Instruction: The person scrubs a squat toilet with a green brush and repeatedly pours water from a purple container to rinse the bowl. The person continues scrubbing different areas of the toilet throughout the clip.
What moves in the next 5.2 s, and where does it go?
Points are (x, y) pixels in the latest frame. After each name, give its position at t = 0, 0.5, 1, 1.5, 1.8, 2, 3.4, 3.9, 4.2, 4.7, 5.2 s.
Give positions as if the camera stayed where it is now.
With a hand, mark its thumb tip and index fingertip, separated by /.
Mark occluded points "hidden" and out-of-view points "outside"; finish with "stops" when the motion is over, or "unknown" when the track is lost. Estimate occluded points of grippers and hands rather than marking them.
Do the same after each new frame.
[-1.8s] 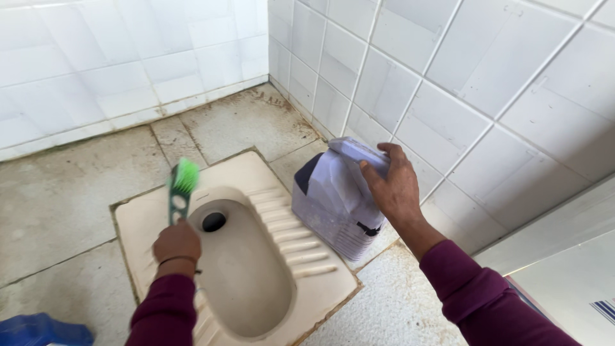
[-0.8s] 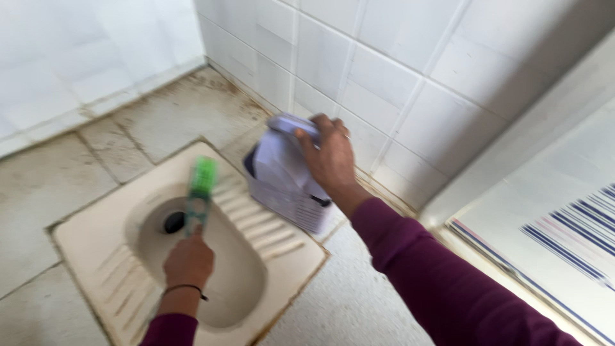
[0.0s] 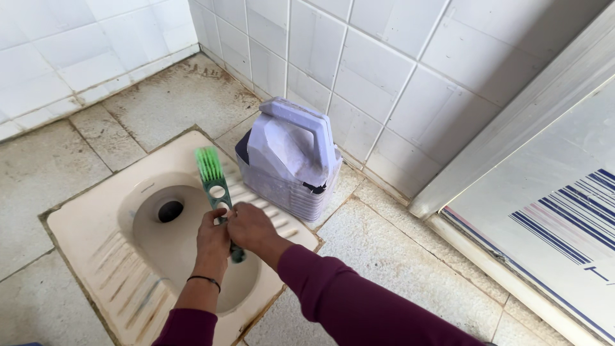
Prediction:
green scrub brush: (216, 187) (229, 195) (233, 207) (231, 224) (228, 246) (240, 264) (241, 271) (232, 288) (237, 277) (232, 282) (234, 255)
left hand: (231, 215)/(229, 211) (236, 225)/(229, 213) (210, 223)/(213, 223) (199, 238)/(201, 236) (174, 257)/(182, 252) (179, 260)/(185, 259) (204, 264)/(205, 263) (198, 271)/(201, 265) (189, 265)/(195, 262) (190, 267)/(194, 265) (189, 270)/(195, 268)
right hand: (229, 211)/(233, 217) (249, 231)/(243, 214) (270, 245)/(254, 220) (275, 240)/(260, 229) (278, 266)/(262, 241) (278, 277)/(273, 265) (271, 292)/(275, 291) (264, 307)/(272, 305) (271, 302)/(276, 297) (272, 297)/(276, 296) (266, 285)/(265, 273)

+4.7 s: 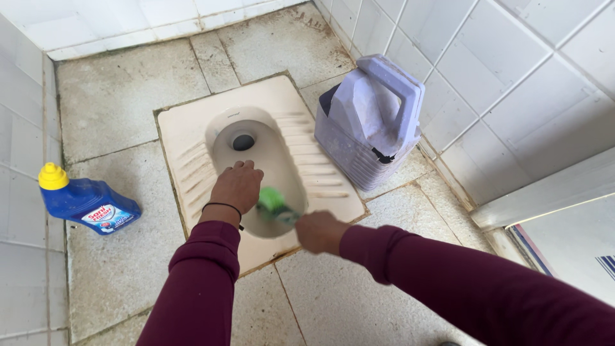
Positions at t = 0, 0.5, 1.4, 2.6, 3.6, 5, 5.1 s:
green scrub brush: (280, 210) (287, 191) (277, 184) (287, 184) (217, 168) (215, 184) (216, 179)
left hand: (252, 184)/(255, 184) (251, 186)/(255, 186) (248, 182)/(250, 184) (260, 182)/(261, 184) (261, 153)/(262, 151) (270, 155)/(271, 154) (271, 155)/(271, 154)
right hand: (309, 236)/(312, 238) (306, 226)/(308, 216) (289, 217)/(296, 214) (305, 215)/(310, 220) (276, 211)/(269, 199) (264, 228)/(272, 228) (260, 231)/(271, 232)

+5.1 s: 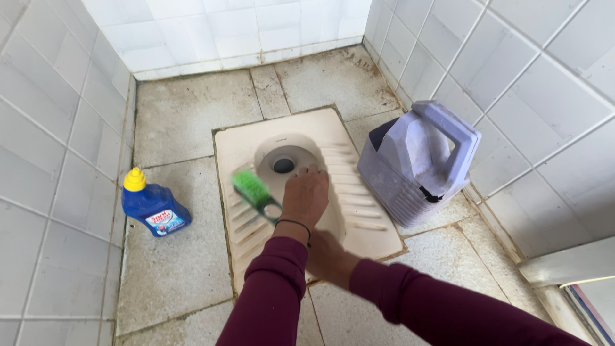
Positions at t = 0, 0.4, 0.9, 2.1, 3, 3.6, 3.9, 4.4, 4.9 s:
green scrub brush: (263, 202) (256, 198) (259, 182) (264, 188) (267, 181) (277, 173) (301, 165) (296, 171) (267, 180)
purple plastic water container: (416, 164) (416, 164) (416, 164) (416, 164) (416, 164) (416, 164) (417, 173) (412, 171) (366, 189)
left hand: (319, 185)/(319, 185) (309, 186)/(312, 184) (304, 183)/(305, 183) (303, 200)/(300, 200) (271, 193)/(276, 201) (291, 196)/(290, 201) (312, 190)/(310, 194) (307, 191)/(304, 194) (278, 199)/(272, 205)
right hand: (297, 258)/(308, 260) (286, 240)/(292, 239) (287, 237)/(291, 234) (300, 243)/(304, 245) (298, 211)/(294, 198) (421, 139)/(417, 120) (438, 128)/(442, 110) (431, 152)/(432, 156) (378, 154)/(378, 144)

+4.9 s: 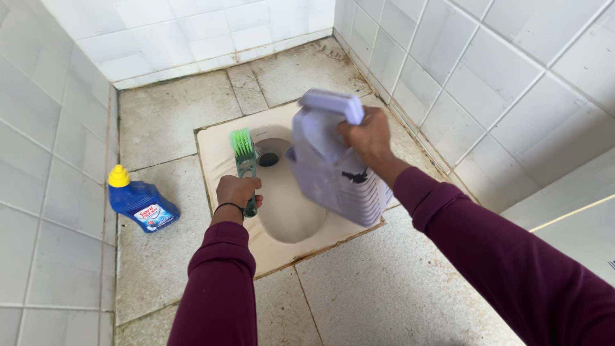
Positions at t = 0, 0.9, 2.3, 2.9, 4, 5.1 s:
green scrub brush: (246, 166) (231, 189) (233, 188) (221, 180) (225, 178) (254, 203)
purple plastic water container: (334, 163) (288, 177) (282, 174) (282, 176) (320, 163) (346, 168)
left hand: (258, 183)/(253, 189) (239, 209)/(232, 213) (238, 208)/(222, 191) (226, 206)/(213, 194) (225, 207)/(214, 192) (227, 224)/(232, 218)
right hand: (342, 130)/(343, 121) (279, 149)/(277, 134) (271, 145)/(274, 134) (269, 144)/(273, 133) (319, 129)/(322, 117) (365, 139)/(371, 147)

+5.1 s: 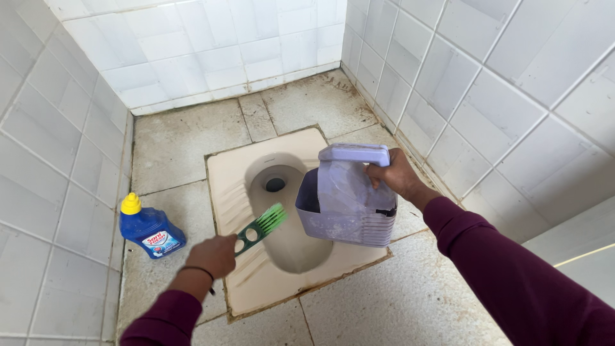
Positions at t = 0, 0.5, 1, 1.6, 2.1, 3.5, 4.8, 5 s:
green scrub brush: (255, 232) (270, 252) (278, 258) (294, 264) (292, 257) (288, 222) (321, 198) (326, 204)
purple plastic water container: (347, 199) (344, 196) (346, 197) (348, 197) (347, 197) (354, 185) (377, 164) (379, 163)
left hand: (227, 252)/(232, 246) (240, 274)/(237, 277) (263, 280)/(256, 284) (278, 290)/(270, 296) (283, 283)/(274, 285) (289, 243)/(281, 243) (317, 240)/(304, 221) (322, 244)/(306, 224)
right hand: (365, 171)/(372, 179) (366, 171)/(370, 178) (361, 170)/(362, 164) (359, 171)/(358, 164) (361, 169)/(357, 164) (358, 138)/(364, 151) (391, 131)/(389, 104) (387, 135)/(382, 107)

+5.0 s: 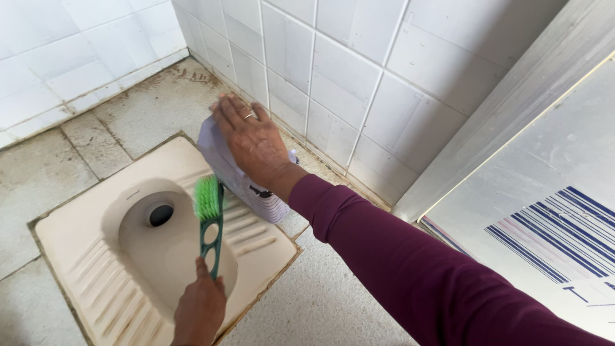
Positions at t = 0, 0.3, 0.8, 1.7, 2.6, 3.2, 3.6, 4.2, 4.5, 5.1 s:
green scrub brush: (210, 227) (208, 212) (202, 214) (210, 223) (223, 225) (233, 238) (231, 234) (207, 207) (217, 216) (196, 208)
left hand: (218, 275)/(194, 259) (219, 261)/(195, 248) (217, 257)/(192, 243) (235, 269)/(206, 257) (256, 275)/(224, 263) (265, 291)/(234, 279) (261, 285)/(230, 274) (234, 248)/(207, 238) (245, 266)/(215, 252) (225, 254)/(199, 241)
right hand: (234, 137)/(215, 107) (230, 137)/(215, 113) (226, 143)/(223, 129) (220, 130)/(217, 114) (222, 127)/(215, 109) (225, 130)/(219, 114) (223, 130)/(217, 113) stops

